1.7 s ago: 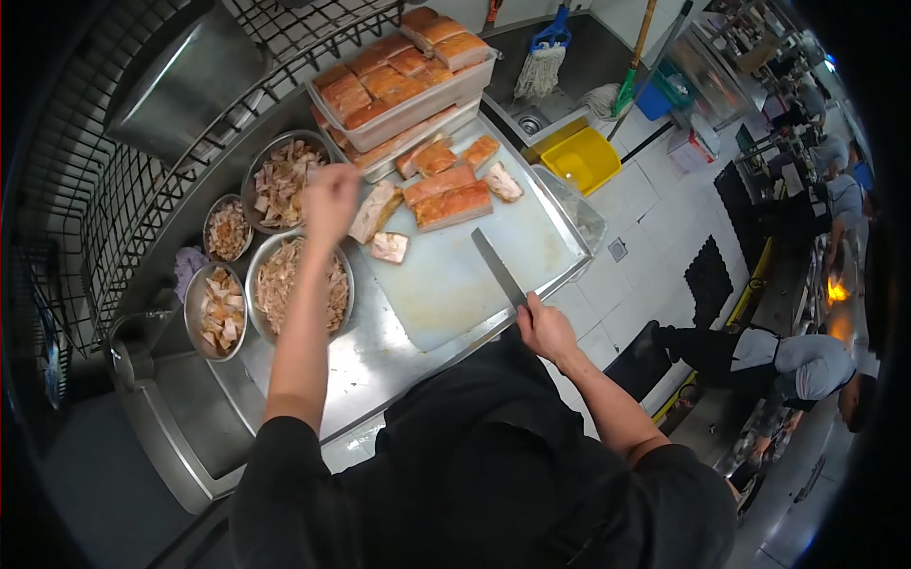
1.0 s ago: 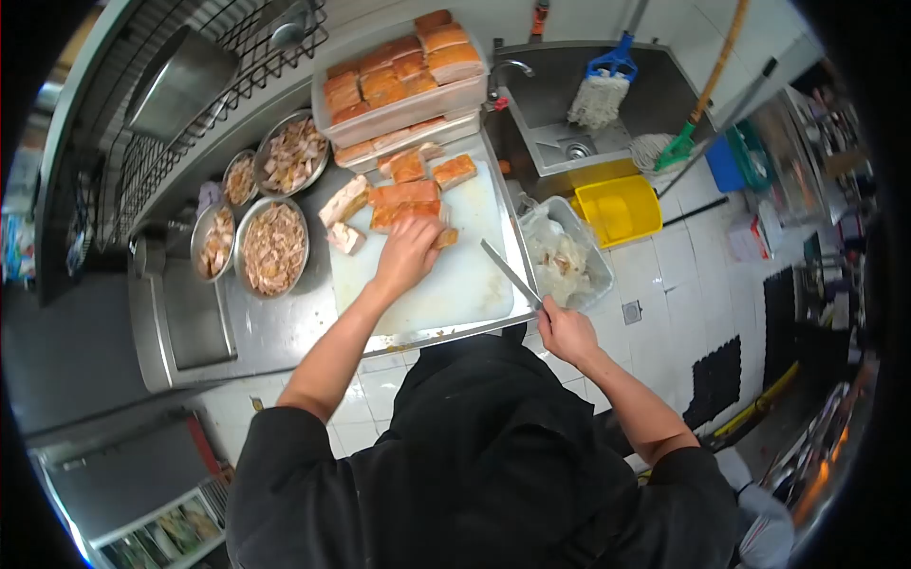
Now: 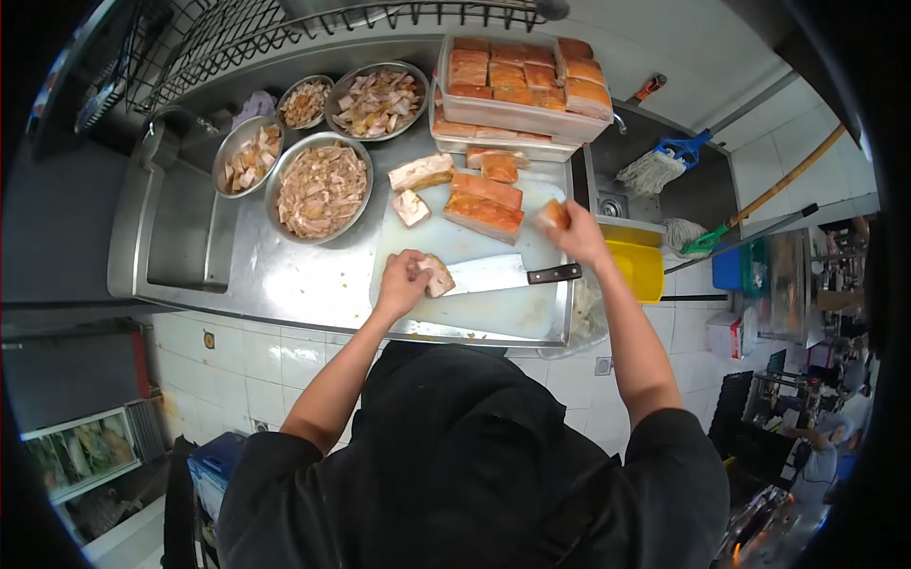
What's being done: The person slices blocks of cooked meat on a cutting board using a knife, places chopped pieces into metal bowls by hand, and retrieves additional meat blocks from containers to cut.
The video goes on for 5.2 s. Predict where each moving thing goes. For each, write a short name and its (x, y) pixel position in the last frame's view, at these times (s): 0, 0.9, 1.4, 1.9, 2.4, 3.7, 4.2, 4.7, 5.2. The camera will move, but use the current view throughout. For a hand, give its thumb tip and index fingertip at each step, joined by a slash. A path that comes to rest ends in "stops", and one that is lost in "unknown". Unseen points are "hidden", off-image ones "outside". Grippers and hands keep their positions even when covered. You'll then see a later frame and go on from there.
kitchen knife with dark handle: (498, 273) (498, 273) (498, 273) (498, 273) (498, 273) (499, 276) (543, 290) (532, 282) (516, 293)
small oblong orange-skinned meat chunk: (552, 216) (432, 262) (423, 253) (422, 253) (426, 258) (409, 246) stops
square orange-skinned meat chunk: (500, 168) hidden hidden (522, 181) stops
browned strip of meat: (497, 154) (497, 154) (517, 161) (532, 165) (548, 170) (446, 291) (491, 273) (503, 284) (502, 285)
left hand: (434, 278)/(417, 248) (438, 281)/(415, 235) (434, 272)/(410, 226) (436, 283)/(408, 227) (418, 281)/(428, 233) (435, 257)/(444, 239) (485, 282)/(482, 259) (503, 291)/(498, 267) (500, 294)/(496, 275)
right hand: (538, 223)/(551, 212) (467, 178)/(461, 169) (471, 163)/(473, 157) (510, 157)/(507, 153) (552, 170)/(553, 168) (534, 294)/(541, 276) (576, 340)/(583, 331) (562, 324)/(567, 315) (548, 340)/(551, 330)

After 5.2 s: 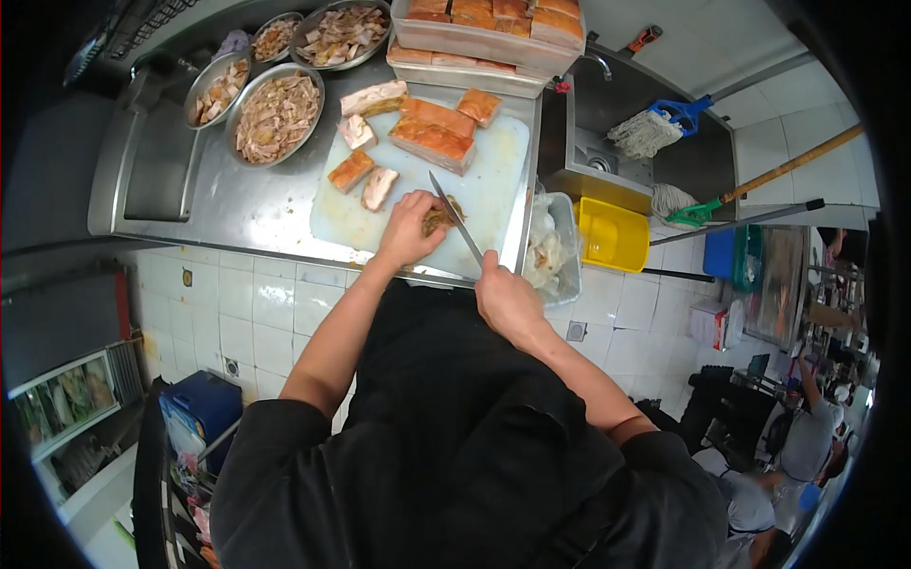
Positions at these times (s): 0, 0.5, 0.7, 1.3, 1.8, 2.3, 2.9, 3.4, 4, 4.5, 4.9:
kitchen knife with dark handle: (461, 228) (453, 227) (446, 214) (453, 205) (493, 229) (475, 243) (469, 224) (485, 239) (487, 256) (547, 238) (489, 219)
browned strip of meat: (441, 215) (441, 214) (438, 212) (429, 216) (391, 217) stops
small browned meat end piece: hidden hidden hidden hidden (463, 218) (466, 231) (457, 230) (446, 217) (450, 215) (394, 182) hidden
left hand: (441, 226)/(437, 205) (438, 226)/(434, 204) (438, 226)/(434, 204) (432, 220)/(429, 197) (449, 227)/(454, 211) (458, 237)/(462, 221) (456, 235)/(459, 222) (443, 223)/(446, 204) (444, 207)/(457, 201) (394, 179)/(396, 167) (216, 81)/(215, 82)
right hand: (486, 280)/(491, 270) (478, 284)/(481, 275) (473, 267)/(475, 260) (478, 259)/(480, 244) (503, 280)/(511, 269) (489, 303)/(496, 289) (482, 280)/(483, 271) (494, 284)/(504, 275) (501, 296)/(509, 288) (538, 274)/(544, 268) (483, 252)/(492, 244)

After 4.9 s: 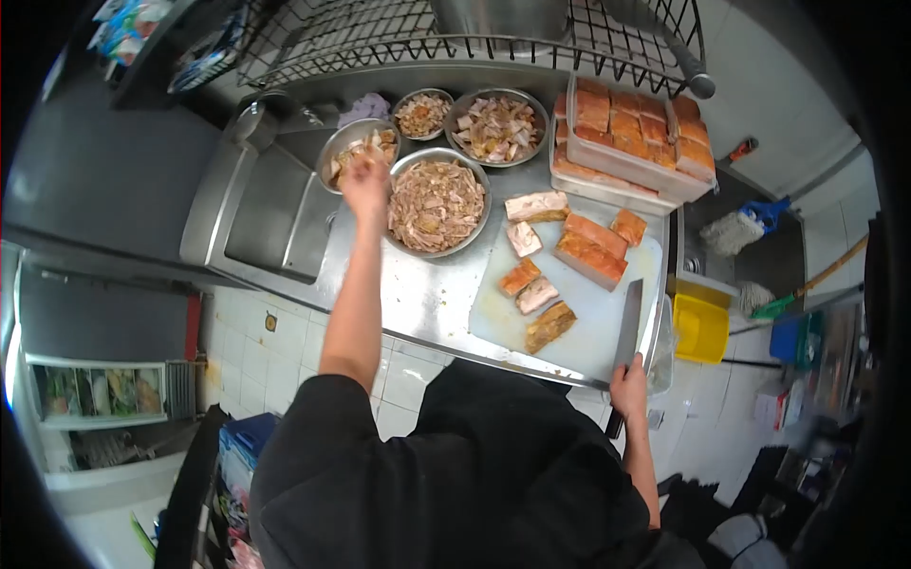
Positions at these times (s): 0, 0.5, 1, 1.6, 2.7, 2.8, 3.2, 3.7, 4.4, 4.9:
kitchen knife with dark handle: (628, 331) (632, 331) (610, 335) (584, 318) (631, 342) (630, 343) (630, 336) (617, 351) (596, 343) (622, 358)
browned strip of meat: (549, 327) (549, 327) (580, 325) (579, 325) (566, 334) (566, 334) (566, 334) (583, 340) (615, 364) (638, 372)
left hand: (380, 153)/(375, 153) (537, 302)/(535, 292) (577, 336)/(578, 316) (577, 335)/(577, 318) (573, 290)/(578, 281) (522, 227)/(529, 215) (366, 158)/(358, 156) (569, 340)/(581, 320) (560, 334)/(577, 334) (598, 337)/(601, 330)
right hand: (621, 360)/(627, 352) (617, 367)/(625, 367) (621, 383)/(626, 374) (607, 360)/(608, 355) (627, 371)/(638, 363) (626, 372)/(637, 365) (621, 373)/(629, 373) (623, 386)/(629, 384) (606, 388)/(609, 378) (621, 395)/(627, 394)

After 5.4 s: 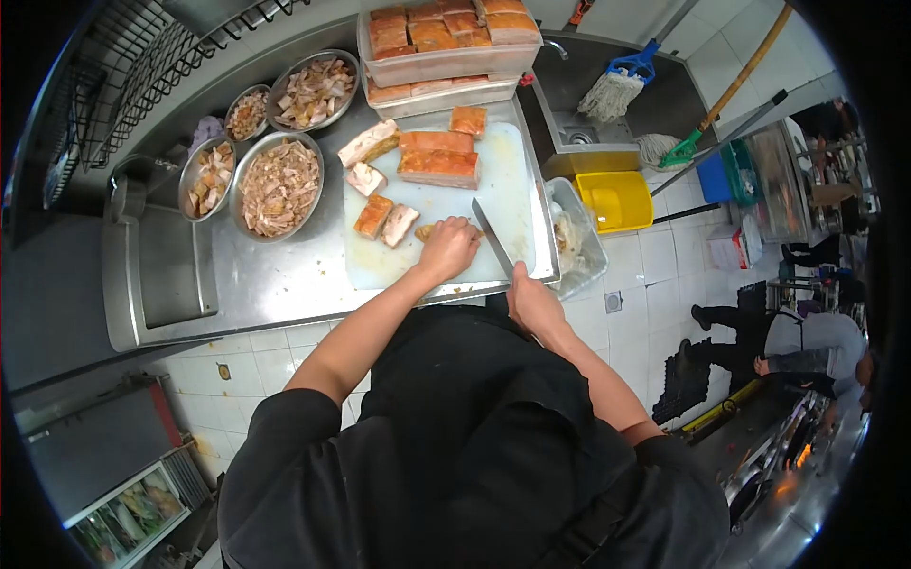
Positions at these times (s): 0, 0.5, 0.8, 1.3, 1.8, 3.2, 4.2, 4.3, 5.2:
kitchen knife with dark handle: (495, 243) (491, 239) (501, 251) (469, 235) (455, 241) (453, 237) (509, 258) (508, 261) (464, 220)
browned strip of meat: (426, 232) (426, 232) (426, 232) (456, 244) (454, 240) (450, 255) (442, 260) stops
left hand: (475, 239)/(471, 237) (473, 237)/(475, 234) (444, 224)/(453, 218) (447, 254)/(452, 244) (446, 249)/(448, 239) (443, 248)/(442, 240) (448, 238)/(454, 229) (450, 240)/(458, 229) (344, 203)/(340, 197)
right hand: (514, 286)/(522, 277) (516, 280)/(523, 270) (524, 282)/(531, 274) (502, 278)/(502, 268) (488, 273)/(490, 268) (491, 272)/(486, 255) (523, 276)/(525, 262) (521, 286)/(519, 272) (488, 264)/(496, 252)

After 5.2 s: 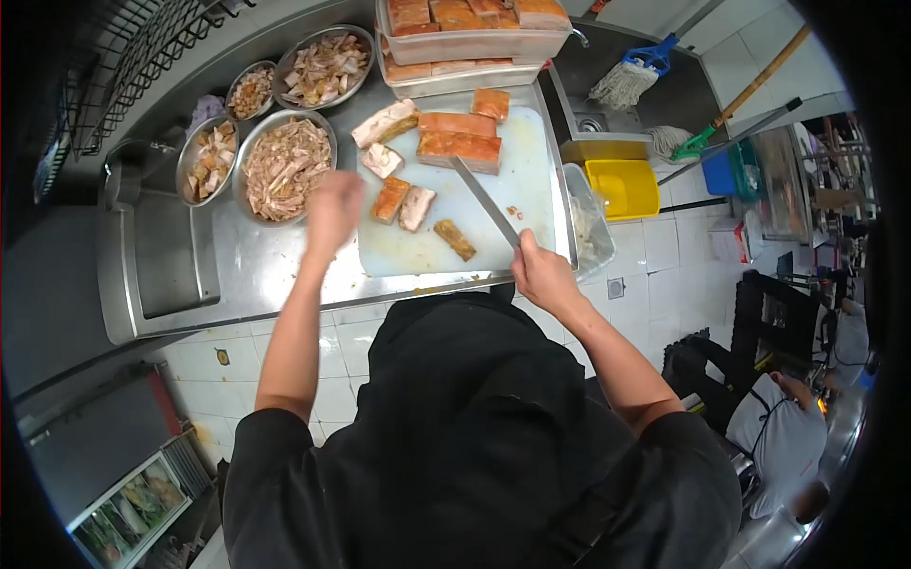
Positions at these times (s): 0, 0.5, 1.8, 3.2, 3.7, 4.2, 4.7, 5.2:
kitchen knife with dark handle: (490, 208) (485, 239) (476, 238) (485, 212) (485, 213) (479, 213) (474, 209) (460, 216)
browned strip of meat: (454, 239) (475, 242) (462, 237) (488, 240) hidden hidden hidden hidden
left hand: (362, 186)/(358, 180) (471, 242)/(473, 233) (454, 237)/(460, 232) (478, 242)/(491, 231) (474, 240)/(483, 231) unknown
right hand: (513, 254)/(521, 242) (522, 279)/(523, 269) (514, 275)/(508, 254) (512, 259)/(513, 249) (501, 253)/(506, 233) (490, 254)/(503, 229) (477, 254)/(491, 239) (468, 264)/(476, 252)

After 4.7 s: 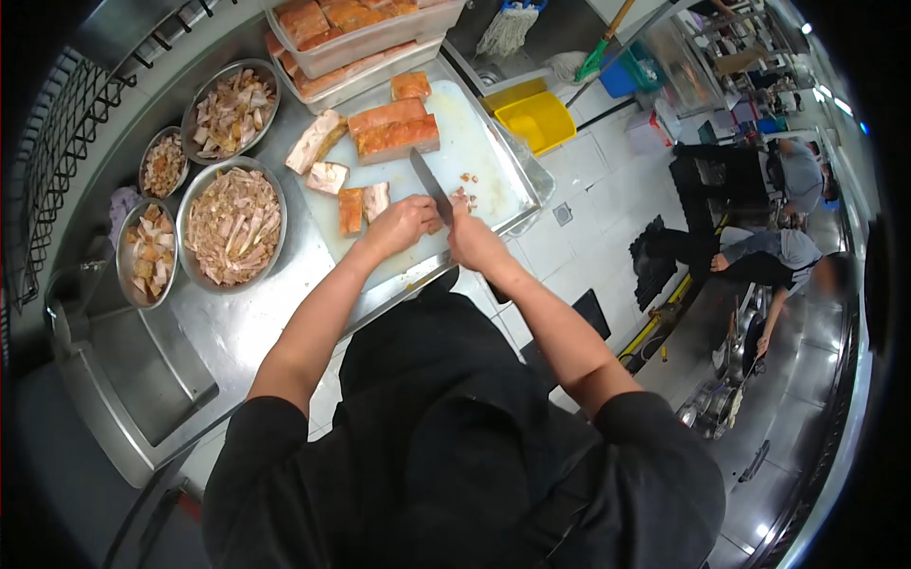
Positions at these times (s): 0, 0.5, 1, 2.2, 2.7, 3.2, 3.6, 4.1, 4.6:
kitchen knife with dark handle: (433, 189) (425, 199) (484, 173) (466, 165) (463, 205) (462, 204) (454, 197) (454, 197) (475, 192)
handful of chopped meat bits: (464, 201) (464, 201) (467, 207) (411, 181) hidden hidden hidden hidden hidden
left hand: (428, 220)/(433, 217) (421, 227)/(427, 221) (450, 221)/(436, 197) (373, 168)/(390, 160) (132, 141)/(139, 138) (166, 126)/(150, 133) (151, 131)/(140, 131) (140, 117)/(126, 132) (396, 200)/(376, 178)
right hand: (453, 228)/(459, 210) (450, 240)/(451, 227) (510, 214)/(508, 201) (502, 213)/(504, 196) (485, 238)/(492, 230) (486, 237)/(495, 230) (478, 230)/(488, 227) (492, 215)/(498, 210) (514, 198)/(514, 190)

